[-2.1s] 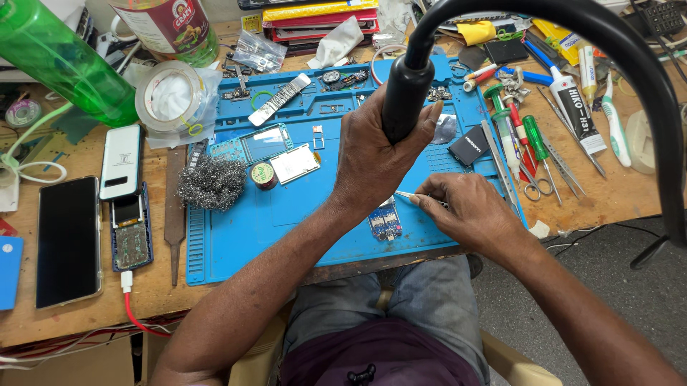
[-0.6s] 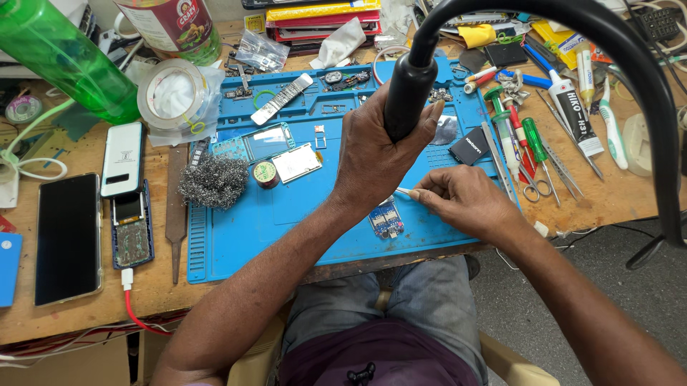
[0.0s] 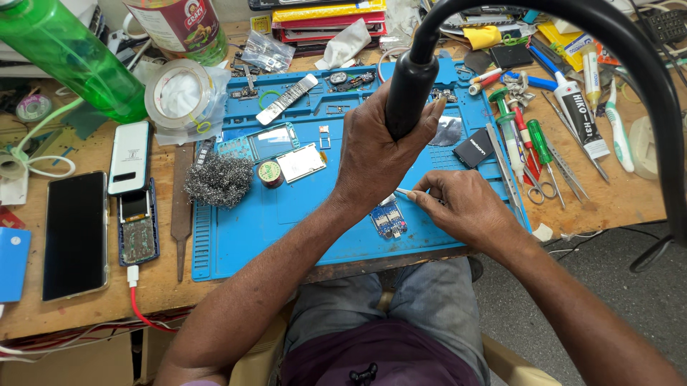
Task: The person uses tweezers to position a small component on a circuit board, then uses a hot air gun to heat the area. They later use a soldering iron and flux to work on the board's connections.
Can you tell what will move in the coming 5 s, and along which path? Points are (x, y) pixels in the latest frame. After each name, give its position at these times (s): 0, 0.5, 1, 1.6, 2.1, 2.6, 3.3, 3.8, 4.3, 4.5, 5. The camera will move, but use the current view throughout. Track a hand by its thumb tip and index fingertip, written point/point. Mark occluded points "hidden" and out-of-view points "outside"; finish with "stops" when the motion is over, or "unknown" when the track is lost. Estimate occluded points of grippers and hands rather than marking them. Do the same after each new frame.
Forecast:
left hand: (443, 110)/(426, 112) (443, 110)/(426, 110) (442, 109)/(426, 107) (443, 109)/(425, 113) (442, 110)/(426, 108) (445, 111)/(429, 107) (443, 111)/(428, 99) (445, 111)/(429, 98) (443, 112)/(429, 95) (447, 113)/(432, 107) (444, 116)/(427, 111)
right hand: (408, 198)/(417, 195) (414, 197)/(425, 196) (410, 198)/(426, 199) (410, 199)/(428, 202) (410, 200)/(429, 203) (410, 200)/(429, 203) (408, 201)/(430, 204) (407, 199)/(430, 204) (417, 204)/(420, 199) (423, 209)/(427, 200) (425, 210)/(420, 196)

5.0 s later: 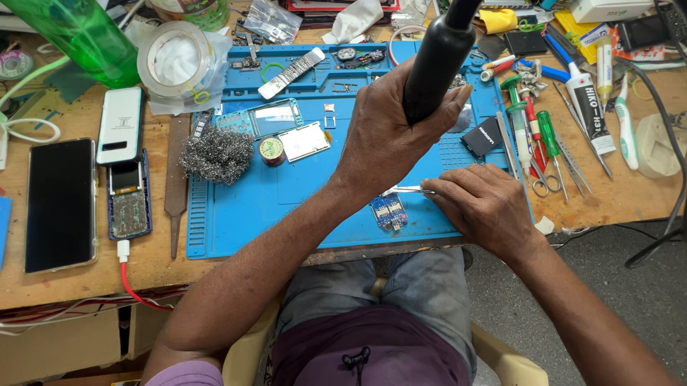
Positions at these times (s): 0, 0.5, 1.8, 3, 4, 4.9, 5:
black hot air gun: (436, 71) (430, 73) (421, 83) (413, 89) stops
metal tweezers with dark grip: (421, 190) (414, 186) (411, 183) (412, 183) (410, 183) (402, 181) (401, 181)
left hand: (469, 101)/(448, 95) (461, 103)/(443, 96) (455, 107)/(430, 106) (445, 111)/(423, 110) (445, 110)/(427, 95) (439, 112)/(423, 94) (439, 111)/(423, 93)
right hand: (432, 199)/(428, 185) (430, 195)/(423, 180) (427, 189)/(418, 178) (427, 187)/(422, 180) (430, 191)/(417, 176) (426, 191)/(408, 175) (427, 191)/(408, 176)

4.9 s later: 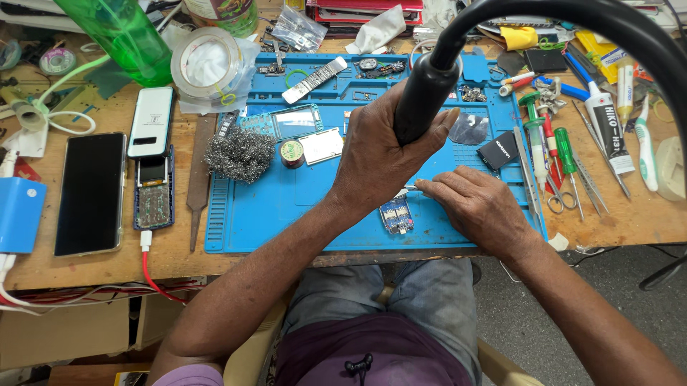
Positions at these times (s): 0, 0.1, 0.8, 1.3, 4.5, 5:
metal tweezers with dark grip: (414, 188) (414, 188) (415, 187) (414, 187) hidden (483, 201)
blue phone circuit board: (396, 214) (396, 214) (396, 214) (396, 214) (396, 214) (393, 199)
small L-shaped metal shield: (400, 193) (400, 193) (400, 191) (397, 192) (442, 185) (442, 185)
left hand: (455, 121)/(440, 103) (455, 120)/(441, 103) (450, 119)/(440, 91) (461, 113)/(448, 85) (365, 210)/(422, 171) (368, 217)/(375, 165)

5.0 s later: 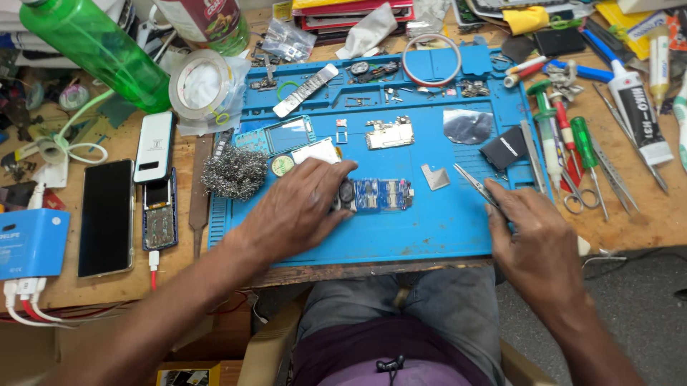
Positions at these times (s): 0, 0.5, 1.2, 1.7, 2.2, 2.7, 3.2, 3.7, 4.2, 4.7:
metal tweezers with dark grip: (480, 190) (467, 185) (477, 191) stops
blue phone circuit board: (376, 195) (362, 197) (362, 197) (372, 182) (377, 181) stops
left hand: (349, 216)/(349, 162) (310, 229)/(288, 187) (328, 229)/(310, 174) (336, 185)/(355, 142) (355, 167)/(375, 129) (354, 167)/(373, 133) (348, 168)/(370, 135) (345, 166)/(369, 135) (345, 164)/(370, 136) (343, 160)/(369, 133)
right hand: (494, 211)/(492, 181) (486, 204)/(490, 177) (444, 209)/(447, 179) (386, 216)/(397, 160) (384, 229)/(403, 175) stops

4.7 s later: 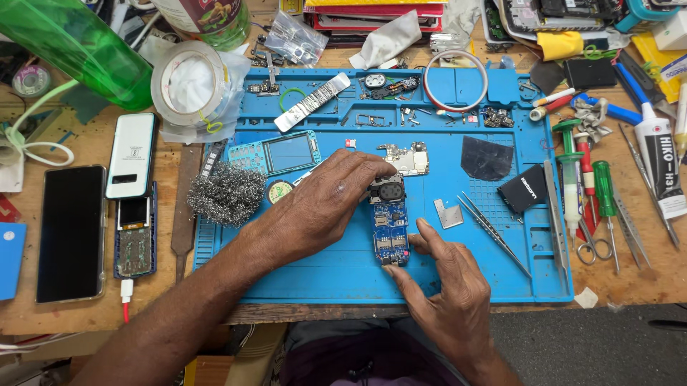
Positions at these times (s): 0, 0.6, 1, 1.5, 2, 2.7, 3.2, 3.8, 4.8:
blue phone circuit board: (390, 220) (391, 218) (390, 221) (390, 220) (392, 218) (441, 215) (442, 227) (390, 245) (392, 242)
left hand: (354, 195)/(388, 170) (356, 197)/(388, 169) (354, 196)/(388, 169) (356, 196)/(389, 168) (365, 198)/(392, 164) (408, 215)/(403, 159) (373, 241)/(362, 180) (303, 277)/(289, 235) (298, 265)/(287, 232)
right hand: (392, 273)/(421, 222) (392, 270)/(422, 220) (391, 273)/(422, 222) (391, 271)/(423, 222) (393, 272)/(423, 224) (473, 278)/(454, 249) (476, 291)/(465, 262) (438, 305)/(417, 279) (477, 275)/(470, 261)

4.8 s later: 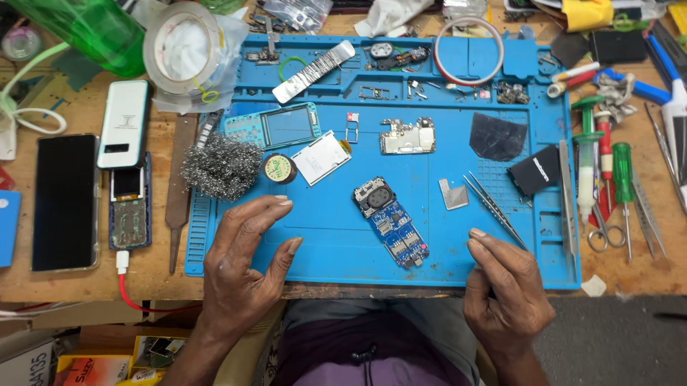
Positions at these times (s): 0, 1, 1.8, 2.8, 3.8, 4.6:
left hand: (299, 242)/(288, 208) (301, 246)/(293, 211) (302, 246)/(295, 212) (346, 274)/(336, 224) (320, 258)/(303, 213) (319, 258)/(289, 205)
right hand: (479, 258)/(473, 243) (482, 257)/(475, 240) (480, 256)/(476, 241) (420, 265)/(460, 221) (503, 275)/(528, 263) (567, 259)/(582, 252)

